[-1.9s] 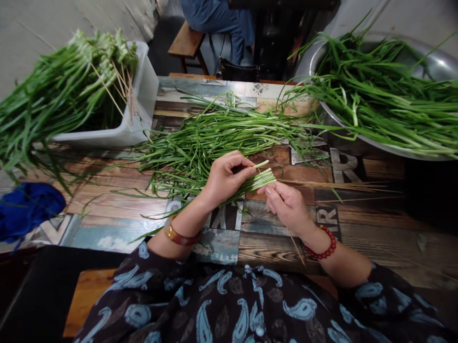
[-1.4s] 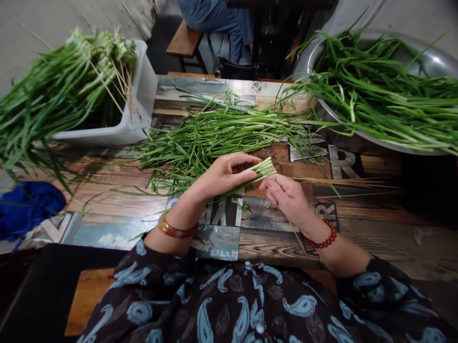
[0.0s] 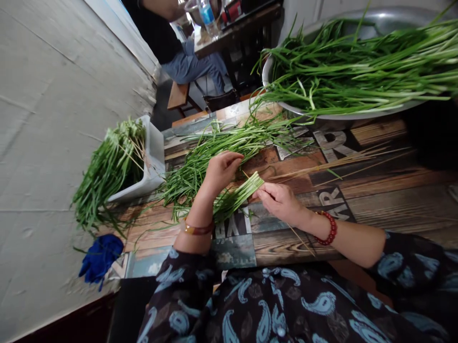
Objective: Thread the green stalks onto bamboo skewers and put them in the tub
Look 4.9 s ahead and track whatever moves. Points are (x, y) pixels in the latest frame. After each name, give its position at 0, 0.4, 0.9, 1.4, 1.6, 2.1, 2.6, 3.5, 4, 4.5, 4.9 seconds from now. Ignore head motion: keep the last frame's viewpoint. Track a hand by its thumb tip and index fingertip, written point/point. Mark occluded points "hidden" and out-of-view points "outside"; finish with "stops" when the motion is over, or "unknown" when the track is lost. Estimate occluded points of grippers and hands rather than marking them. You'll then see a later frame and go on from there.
green chive stalk: hidden hidden (226, 157) (238, 175) (237, 176) (238, 178) (237, 177) (239, 184) hidden hidden hidden
left hand: (241, 160)/(245, 159) (246, 160)/(248, 162) (230, 164)/(232, 160) (241, 176)/(245, 175) (240, 176)/(245, 178) (241, 178)/(245, 180) (240, 178)/(243, 181) (236, 179)/(243, 181) (231, 194)/(237, 194) (230, 176)/(233, 177) (238, 178)/(241, 180)

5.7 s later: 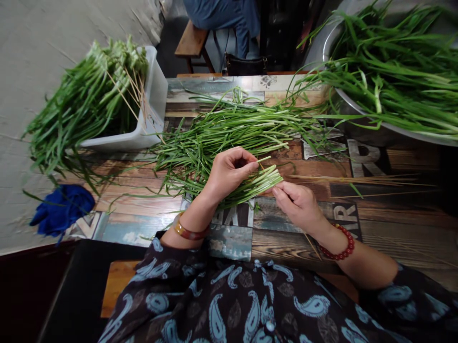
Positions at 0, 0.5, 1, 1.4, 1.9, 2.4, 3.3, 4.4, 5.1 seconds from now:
left hand: (259, 164)/(256, 167) (258, 164)/(255, 167) (258, 164)/(256, 168) (260, 166)/(258, 170) (264, 171)/(266, 174) (258, 161)/(260, 168) (261, 161)/(264, 158) (261, 163)/(260, 167) (260, 163)/(261, 168)

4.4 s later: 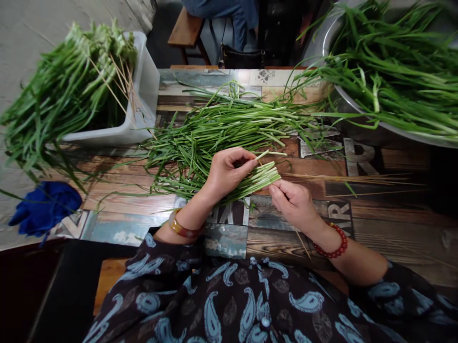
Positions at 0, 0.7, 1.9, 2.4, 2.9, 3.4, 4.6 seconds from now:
left hand: (257, 161)/(256, 165) (256, 161)/(257, 166) (270, 154)/(270, 155) (261, 158)/(265, 159) (261, 162)/(262, 166) stops

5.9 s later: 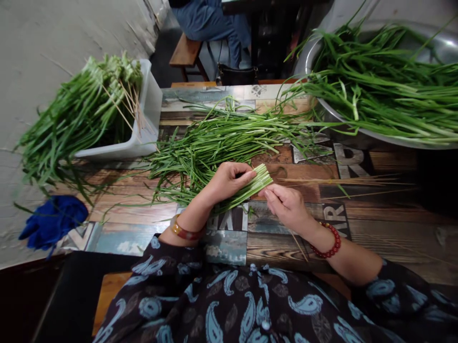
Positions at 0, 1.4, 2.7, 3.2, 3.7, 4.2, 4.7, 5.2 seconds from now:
green chive stalk: hidden hidden hidden hidden hidden hidden (263, 153) (246, 161)
left hand: (258, 173)/(255, 184) (250, 166)/(254, 167) (252, 167)/(254, 170) (253, 167)/(256, 171) (253, 173)/(253, 178) (260, 159)/(266, 159) (260, 156)/(261, 157) (250, 164)/(252, 165)

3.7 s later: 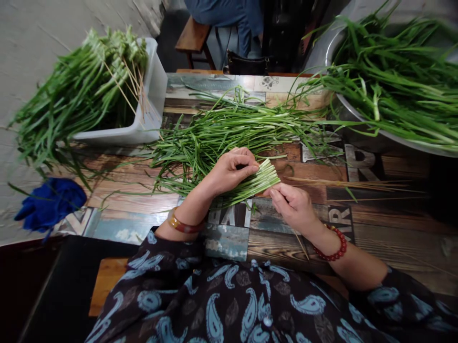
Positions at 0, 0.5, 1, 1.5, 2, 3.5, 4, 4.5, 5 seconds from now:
green chive stalk: hidden hidden (271, 148) (254, 155) (255, 161) (258, 163) hidden hidden hidden
left hand: (261, 168)/(260, 174) (267, 154)/(273, 155) (268, 151)/(268, 152) (259, 159)/(260, 160) (257, 163)/(256, 166) (257, 166)/(261, 167) (265, 169)/(257, 178) (266, 175)/(261, 176) (263, 165)/(255, 176)

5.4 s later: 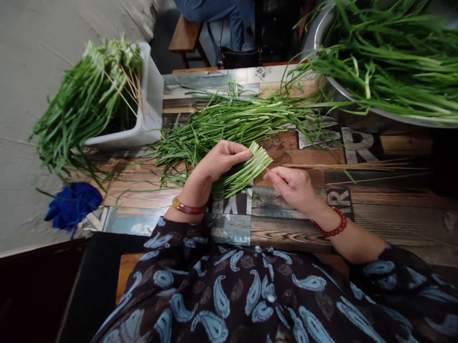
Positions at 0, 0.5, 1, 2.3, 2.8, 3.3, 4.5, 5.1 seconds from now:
bamboo skewer threaded with green stalks: (255, 163) (258, 162) (260, 159) (258, 165) (257, 168) (258, 170) stops
left hand: (257, 157)/(248, 168) (257, 163)/(258, 154) (210, 125)/(213, 118) (257, 128)/(257, 129) (248, 142)/(251, 141) (252, 147)/(256, 150) (252, 148)/(252, 151) (250, 148)/(252, 152)

